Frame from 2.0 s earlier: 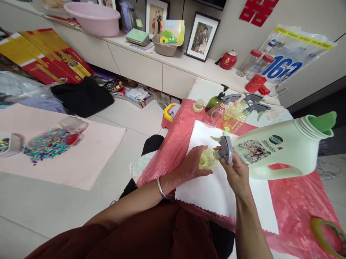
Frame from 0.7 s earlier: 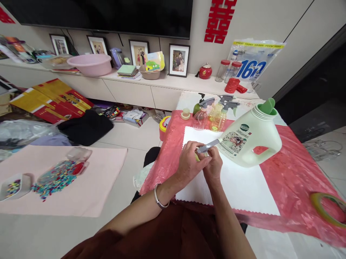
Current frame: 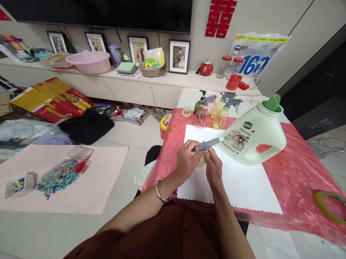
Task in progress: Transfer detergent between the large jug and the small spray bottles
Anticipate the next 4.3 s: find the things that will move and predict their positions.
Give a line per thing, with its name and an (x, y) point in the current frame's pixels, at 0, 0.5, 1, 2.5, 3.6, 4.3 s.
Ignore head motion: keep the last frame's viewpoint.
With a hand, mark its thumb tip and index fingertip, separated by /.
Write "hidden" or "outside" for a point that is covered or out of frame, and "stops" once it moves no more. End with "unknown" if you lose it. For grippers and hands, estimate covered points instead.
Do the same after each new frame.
right hand: (207, 152)/(202, 146) (205, 153)/(204, 148) (204, 153)/(203, 154) (207, 154)/(203, 154) (204, 156)/(202, 159) (202, 155)/(204, 152)

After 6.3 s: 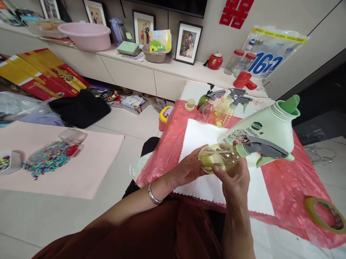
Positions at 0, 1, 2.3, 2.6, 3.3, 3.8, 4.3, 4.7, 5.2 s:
yellow spray bottle with grey trigger: (227, 156) (266, 197) (303, 111) stops
pink spray bottle with grey trigger: (208, 110) (208, 110) (208, 110) (208, 110) (208, 110) (208, 110) (206, 110) (204, 120) (202, 145)
left hand: (210, 159)/(220, 148) (215, 167)/(219, 173) (192, 156)/(195, 148) (192, 155)/(195, 148) (192, 157)/(197, 149) (196, 143)/(197, 132) (211, 118)/(205, 105) (208, 130)/(202, 116) (212, 152)/(206, 145)
right hand: (214, 164)/(233, 143) (251, 210)/(268, 175) (288, 135)/(293, 136) (275, 180)/(274, 178) (246, 179)/(246, 181) (248, 182)/(246, 182) (250, 181)/(247, 181) (247, 181)/(246, 182) (209, 146)/(214, 140)

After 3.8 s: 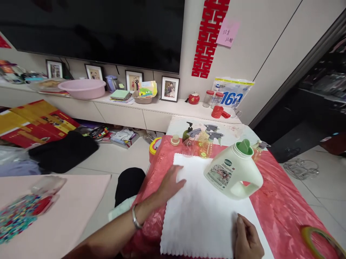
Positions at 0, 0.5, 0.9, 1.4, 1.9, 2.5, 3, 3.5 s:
pink spray bottle with grey trigger: (189, 144) (189, 144) (188, 156) (187, 185) stops
left hand: (182, 181)/(183, 169) (194, 151)/(188, 140) (192, 166)/(185, 152) (198, 191)/(192, 182) (196, 187)/(193, 185) (197, 189)/(193, 187) (197, 189)/(193, 187) (198, 191)/(191, 185)
right hand: (240, 220)/(241, 218) (239, 219)/(240, 218) (238, 220)/(239, 218) (192, 188)/(197, 178) (187, 180)/(193, 176) (186, 181)/(188, 176) (187, 182)/(190, 174) (191, 182)/(191, 174)

